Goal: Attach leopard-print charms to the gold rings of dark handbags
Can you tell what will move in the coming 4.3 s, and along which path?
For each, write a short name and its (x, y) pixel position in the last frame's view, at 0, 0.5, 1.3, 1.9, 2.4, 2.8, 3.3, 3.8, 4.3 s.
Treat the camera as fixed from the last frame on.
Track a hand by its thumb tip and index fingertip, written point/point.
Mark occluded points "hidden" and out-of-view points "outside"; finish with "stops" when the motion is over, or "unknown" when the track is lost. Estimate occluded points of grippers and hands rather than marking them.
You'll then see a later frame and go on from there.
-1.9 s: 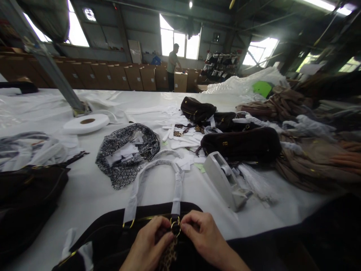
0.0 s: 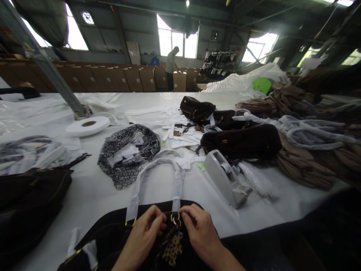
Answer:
leopard-print charm: (173, 248) (173, 248) (173, 248) (175, 251) (171, 252) (181, 259) (180, 259) (183, 259) (184, 254)
left hand: (165, 215)/(163, 224) (168, 212)/(168, 217) (170, 207)/(172, 211) (183, 221)/(179, 227) (170, 226)/(170, 228) (173, 229)/(172, 226) (172, 232)/(176, 229) (175, 233)/(178, 237) (174, 232)/(175, 242)
right hand: (185, 215)/(178, 218) (192, 213)/(184, 217) (183, 211)/(179, 212) (184, 201)/(181, 204) (181, 236)/(179, 232) (177, 233)/(175, 234) (179, 237)/(177, 231) (177, 238)/(178, 230) (183, 228)/(177, 228)

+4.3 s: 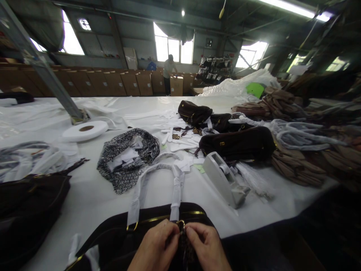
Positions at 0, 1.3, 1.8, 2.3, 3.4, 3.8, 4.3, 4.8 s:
leopard-print charm: (187, 254) (182, 255) (183, 251) (183, 251) (192, 259) (191, 259) (194, 259) (185, 256)
left hand: (176, 233)/(178, 243) (177, 232)/(184, 235) (173, 220)/(178, 217) (181, 225)/(181, 234) (179, 239)/(178, 250) (179, 239)/(179, 254) (185, 233)/(186, 247) (175, 223)/(175, 223)
right hand: (185, 228)/(179, 229) (182, 234)/(181, 231) (187, 227)/(186, 234) (186, 229)/(186, 226) (189, 235)/(186, 237) (187, 236)/(185, 239) (188, 235)/(186, 237) (189, 232)/(188, 239)

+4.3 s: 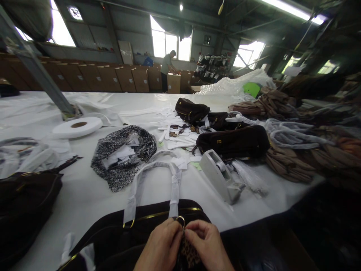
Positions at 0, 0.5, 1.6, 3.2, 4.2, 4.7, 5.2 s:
leopard-print charm: (190, 254) (183, 250) (176, 241) (177, 251) hidden hidden hidden
left hand: (182, 229)/(183, 242) (172, 219)/(172, 219) (172, 219)/(176, 222) (175, 238)/(175, 253) unknown
right hand: (185, 230)/(183, 233) (186, 228)/(185, 234) (176, 224)/(176, 228) (181, 239)/(176, 247) unknown

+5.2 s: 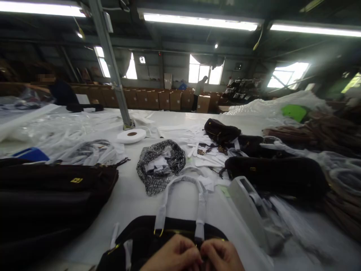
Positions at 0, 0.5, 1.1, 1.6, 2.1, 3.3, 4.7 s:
dark handbag with white-wrapped handles: (168, 246) (173, 260) (176, 259) outside outside hidden outside
leopard-print charm: hidden (206, 270) outside outside hidden hidden hidden
left hand: (198, 242)/(197, 255) (171, 185)/(168, 184) (170, 191)/(171, 187) (181, 214)/(188, 190) (199, 196)/(191, 192) outside/(233, 211) (194, 182)/(178, 202)
right hand: (210, 234)/(206, 249) (192, 215)/(198, 216) (210, 210)/(208, 204) (220, 221)/(211, 212) outside/(221, 233) (230, 218)/(222, 214) (202, 239)/(203, 240)

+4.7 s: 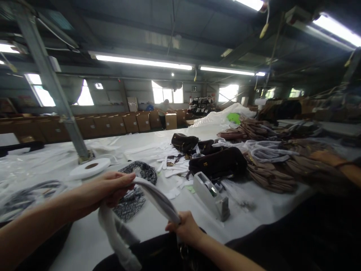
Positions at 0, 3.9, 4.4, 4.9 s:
dark handbag with white-wrapped handles: (158, 257) (146, 195) (136, 219) (145, 213)
white paper strip: hidden (161, 174) (152, 208) (150, 201)
left hand: (139, 174)/(130, 190) (134, 179)/(138, 192) (133, 176)/(134, 189) (140, 181)/(142, 195)
right hand: (167, 228)/(168, 230) (164, 171)/(161, 172) (148, 217)/(155, 203) (147, 201)/(144, 203)

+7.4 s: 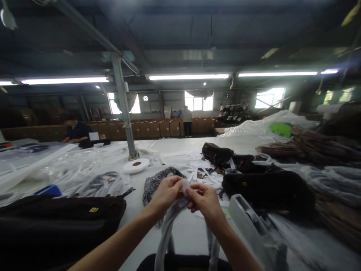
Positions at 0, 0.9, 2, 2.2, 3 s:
dark handbag with white-wrapped handles: (183, 262) hidden (184, 263) (187, 270) outside
white paper strip: (185, 187) (195, 196) (192, 180) (188, 177) (193, 186)
left hand: (187, 181)/(187, 186) (192, 194)/(198, 203) (191, 175)/(188, 179) (189, 165)/(186, 170) (173, 173)/(170, 177)
right hand: (185, 187)/(186, 190) (192, 200)/(192, 201) (192, 192)/(192, 196) (190, 196)/(188, 189) (210, 221)/(211, 206)

